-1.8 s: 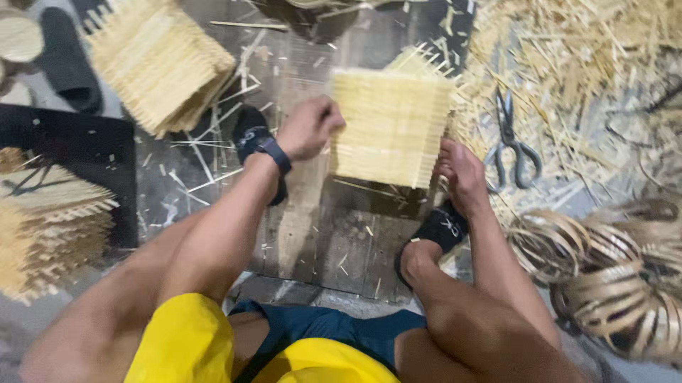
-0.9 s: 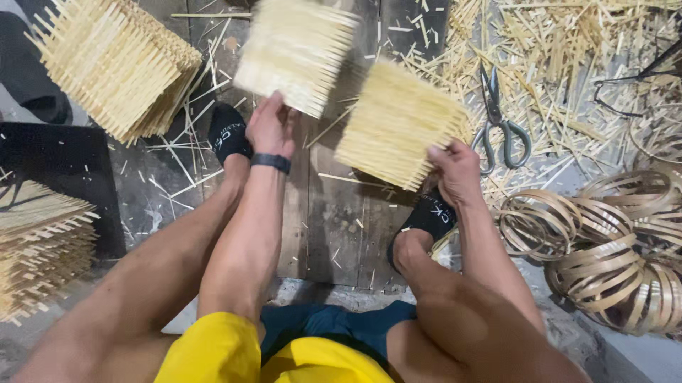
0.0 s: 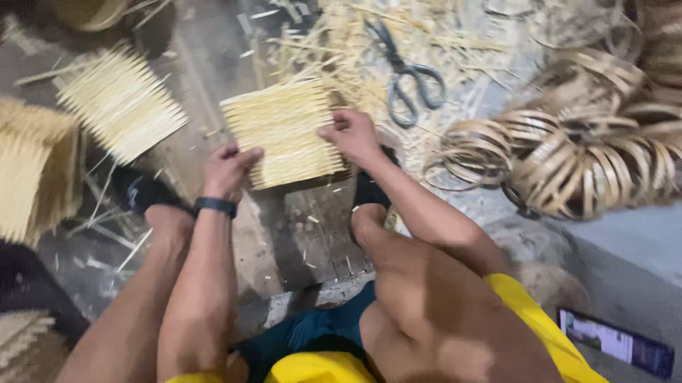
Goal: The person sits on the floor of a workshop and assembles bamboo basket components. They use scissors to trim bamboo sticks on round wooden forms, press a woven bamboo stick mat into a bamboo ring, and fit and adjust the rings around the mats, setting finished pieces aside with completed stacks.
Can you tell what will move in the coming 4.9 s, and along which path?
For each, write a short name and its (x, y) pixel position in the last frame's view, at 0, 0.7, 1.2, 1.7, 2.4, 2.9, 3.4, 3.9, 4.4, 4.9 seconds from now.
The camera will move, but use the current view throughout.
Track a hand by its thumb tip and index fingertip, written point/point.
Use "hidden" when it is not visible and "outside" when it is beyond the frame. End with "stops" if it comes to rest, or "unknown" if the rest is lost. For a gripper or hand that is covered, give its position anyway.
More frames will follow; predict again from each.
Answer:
small bundle of bamboo rings: (474, 152) (469, 121) (480, 41) stops
thin bamboo ring: hidden hidden hidden (488, 43) (323, 177) (297, 210) (240, 106) (283, 158) (284, 123) (300, 133)
left hand: (259, 151)/(253, 143) (219, 150)/(183, 145) (197, 163)/(163, 160) (193, 159)/(154, 155) (254, 142)/(272, 127) (178, 113)/(244, 140) (150, 107)/(183, 107) (234, 110)/(225, 136) (234, 117)/(234, 119) (264, 135)/(257, 132)
right hand: (320, 131)/(325, 120) (502, 99)/(499, 83) (521, 58)/(534, 46) (474, 46)/(480, 48) (281, 140)/(304, 115) (240, 174)/(232, 153) (313, 74)/(287, 95) (296, 104)/(331, 133) (319, 109)/(323, 103) (329, 119)/(334, 110)

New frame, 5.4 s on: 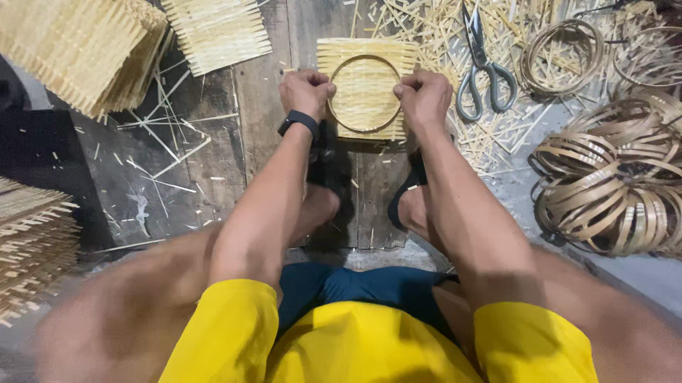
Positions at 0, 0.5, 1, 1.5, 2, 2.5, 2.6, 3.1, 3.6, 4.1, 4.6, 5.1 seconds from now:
woven bamboo mat: (365, 90) (365, 90) (365, 90) (365, 90) (365, 90) (365, 90) (365, 90) (365, 90) (365, 90) (365, 90) (372, 67) (380, 72)
thin bamboo ring: (364, 94) (366, 94) (371, 97) (376, 81) (376, 68) (376, 59) (373, 62) (372, 64) (364, 67) (367, 64) (369, 69) (373, 80)
round wooden form with block handle: hidden hidden hidden hidden hidden hidden hidden hidden hidden hidden (372, 63) (374, 81)
left hand: (331, 85)/(324, 77) (332, 84)/(328, 76) (343, 62)/(342, 58) (373, 32)/(374, 23) (386, 16)/(385, 9) (389, 5)/(386, 5) (388, 9)/(383, 11) (385, 11)/(377, 20) (334, 43)/(331, 53) (342, 44)/(336, 40) (365, 100)/(372, 96) (388, 103)/(364, 51)
right hand: (400, 87)/(406, 80) (399, 88)/(404, 81) (396, 94)/(398, 101) (359, 96)/(360, 100) (360, 90)/(361, 99) (363, 88)/(357, 106) (405, 55)/(407, 65) (406, 21)/(407, 35) (342, 31)/(361, 34) outside (497, 96)/(500, 92) (464, 110)/(473, 96)

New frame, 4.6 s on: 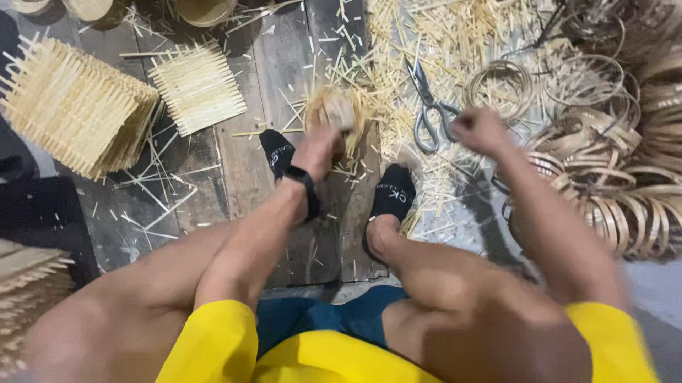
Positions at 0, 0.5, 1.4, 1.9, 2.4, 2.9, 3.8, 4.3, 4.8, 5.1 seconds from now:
woven bamboo mat: (332, 115) (339, 119) (347, 123) (348, 120) (349, 122) (345, 125) (345, 129) stops
thin bamboo ring: (334, 117) (337, 129) (348, 133) (348, 130) (349, 131) (346, 133) stops
large metal scissors: (429, 104) (430, 113) (403, 134) (406, 130) (393, 123) (400, 127) (400, 127) (401, 124) (399, 124) (396, 127)
round wooden form with block handle: (336, 112) (338, 126) (350, 131) (351, 127) (353, 129) (351, 132) stops
left hand: (334, 143)/(340, 139) (354, 143)/(326, 103) (366, 147)/(337, 111) (369, 145)/(340, 105) (357, 149)/(344, 111) (346, 156)/(354, 115) (349, 160)/(355, 128) (351, 157)/(337, 113) (341, 152)/(344, 113) (345, 152)/(350, 119)
right hand: (448, 128)/(451, 125) (426, 143)/(433, 131) (406, 154)/(428, 141) (407, 145)/(427, 128) (411, 142)/(423, 127) (415, 145)/(431, 142) (417, 142)/(429, 137) (417, 136)/(429, 132) (409, 139)/(431, 128) (410, 147)/(431, 142)

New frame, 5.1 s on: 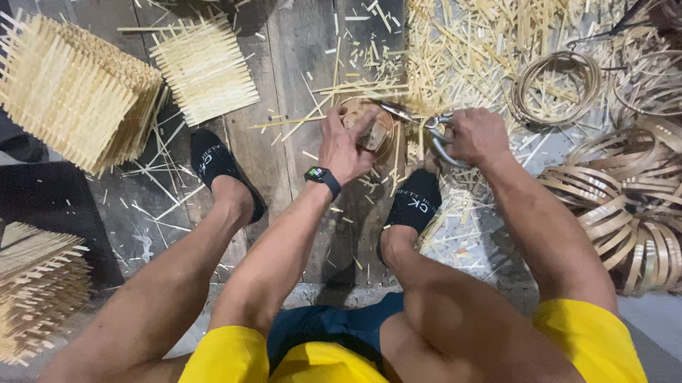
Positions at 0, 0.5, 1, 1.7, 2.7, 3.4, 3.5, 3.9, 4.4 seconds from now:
woven bamboo mat: (364, 127) (360, 128) (360, 135) (366, 158) (367, 141) (322, 113) (317, 39) outside hidden
thin bamboo ring: (364, 129) (360, 130) (360, 136) (366, 158) (367, 138) (322, 113) (317, 39) outside hidden
large metal scissors: (426, 122) (422, 122) (467, 94) (466, 100) stops
round wooden form with block handle: (369, 129) (365, 130) (362, 137) (368, 159) (381, 153) (393, 153) (394, 155) (377, 150) (356, 135)
left hand: (366, 150)/(374, 113) (369, 159)/(384, 122) (347, 104)/(343, 100) (354, 123)/(353, 120) (361, 131)/(357, 131) (300, 68)/(304, 87) (258, 10)/(280, 35) (348, 111)/(341, 121) (251, 93)/(229, 61)
right hand: (439, 144)/(464, 140) (440, 135)/(452, 130) (463, 130)/(482, 97) (388, 141)/(393, 143) (375, 153)/(379, 145) (401, 158)/(394, 152) (403, 157)/(396, 151) (395, 152)/(383, 151) (380, 140)/(378, 132)

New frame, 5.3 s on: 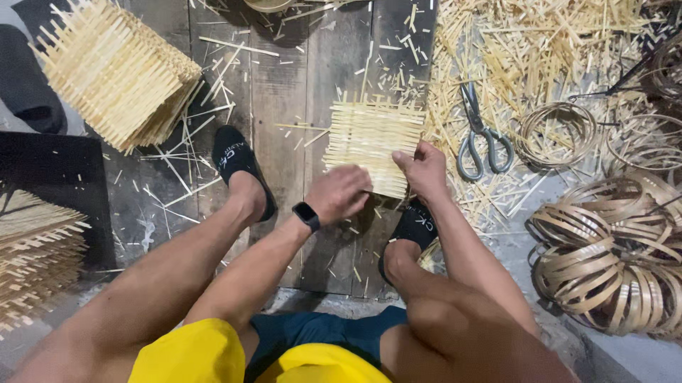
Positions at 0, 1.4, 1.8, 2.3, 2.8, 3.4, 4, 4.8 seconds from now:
thin bamboo ring: hidden (586, 152) (486, 186) (409, 222) (381, 100) (372, 160) (372, 140) (370, 145)
left hand: (362, 191)/(363, 174) (297, 120)/(274, 100) (469, 152)/(474, 132) (361, 92)/(364, 159) (303, 68)/(334, 70) (350, 97)/(334, 118) (341, 130)/(338, 123) (338, 136)/(333, 129)
right hand: (394, 153)/(398, 149) (579, 162)/(583, 164) (513, 162)/(517, 145) (387, 163)/(390, 160) (470, 92)/(426, 104) (412, 115)/(425, 139) (406, 142)/(410, 141) (402, 143)/(407, 139)

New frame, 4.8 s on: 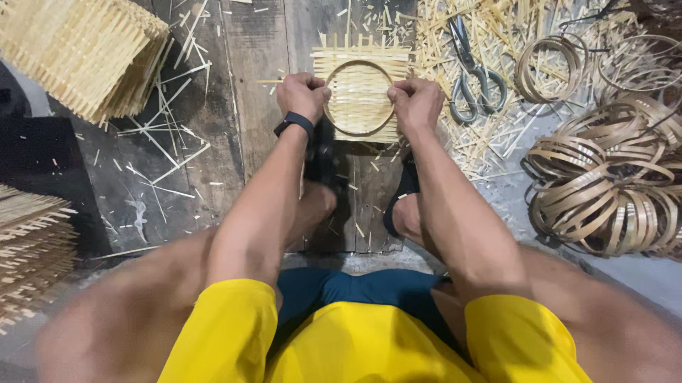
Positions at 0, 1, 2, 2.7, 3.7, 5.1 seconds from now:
woven bamboo mat: (360, 91) (360, 91) (360, 91) (360, 91) (360, 91) (374, 72)
thin bamboo ring: (359, 98) (362, 101) (363, 104) (362, 105) (358, 99) (366, 84)
large metal scissors: (470, 68) (470, 68) (470, 68) (470, 68) (470, 68) (467, 97)
left hand: (325, 91)/(319, 85) (354, 72)/(356, 61) (368, 63)/(366, 61) (368, 60)/(357, 69) (336, 71)/(323, 70) (378, 110)/(385, 81)
right hand: (393, 92)/(397, 86) (370, 128)/(368, 132) (353, 132)/(351, 139) (385, 84)/(391, 92) (378, 34)/(374, 34) (449, 109)/(452, 127)

